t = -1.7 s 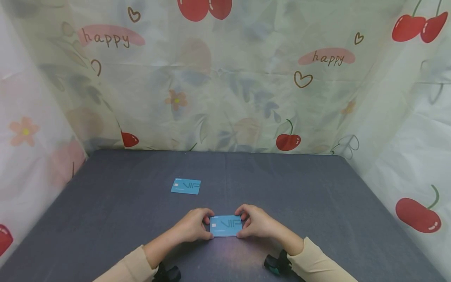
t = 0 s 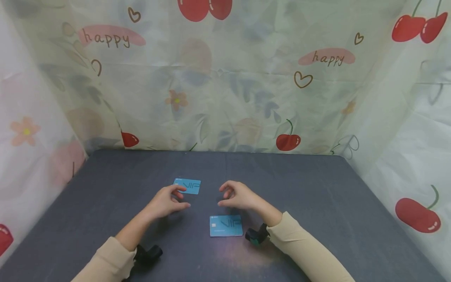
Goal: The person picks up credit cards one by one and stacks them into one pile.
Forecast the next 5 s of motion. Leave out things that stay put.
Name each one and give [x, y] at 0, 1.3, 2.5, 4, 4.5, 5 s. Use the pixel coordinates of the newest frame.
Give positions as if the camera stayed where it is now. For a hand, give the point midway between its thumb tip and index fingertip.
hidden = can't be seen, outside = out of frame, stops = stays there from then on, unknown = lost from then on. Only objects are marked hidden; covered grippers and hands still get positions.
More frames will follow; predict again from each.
light blue VIP card: [187, 186] [186, 186] [187, 186] [190, 184] [193, 185] [196, 186]
left hand: [190, 196] [177, 181] [178, 184] [181, 181] [183, 181] [186, 183]
right hand: [220, 196] [199, 186] [199, 187] [202, 183] [205, 183] [208, 184]

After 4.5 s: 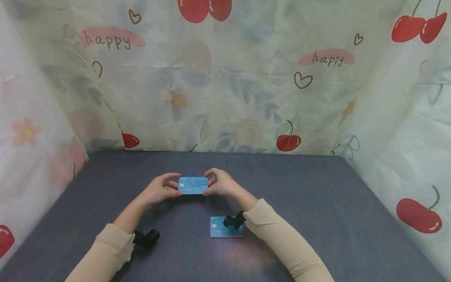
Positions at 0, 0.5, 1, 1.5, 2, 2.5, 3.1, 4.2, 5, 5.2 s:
light blue VIP card: [193, 186] [197, 187] [201, 188] [205, 193] [209, 196] [212, 199] [215, 202] [220, 208] [223, 213] [224, 215]
left hand: [183, 182] [187, 184] [190, 185] [194, 189] [197, 193] [200, 196] [203, 199] [207, 205] [211, 211] [211, 212]
right hand: [205, 183] [209, 184] [213, 186] [217, 190] [220, 193] [224, 196] [227, 198] [231, 204] [234, 209] [235, 210]

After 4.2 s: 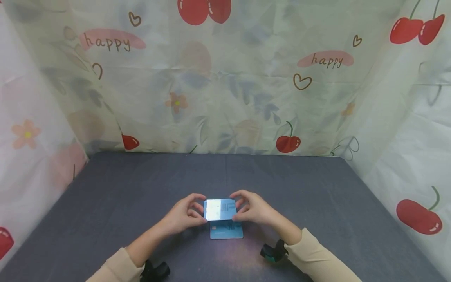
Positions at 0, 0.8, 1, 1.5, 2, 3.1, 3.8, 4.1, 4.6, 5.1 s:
light blue VIP card: [220, 209] [223, 214] [224, 216] [224, 219] [226, 221] [225, 225] stops
left hand: [207, 207] [210, 212] [211, 213] [212, 216] [213, 218] [213, 222] stops
right hand: [231, 206] [234, 210] [235, 212] [236, 214] [237, 217] [237, 220] stops

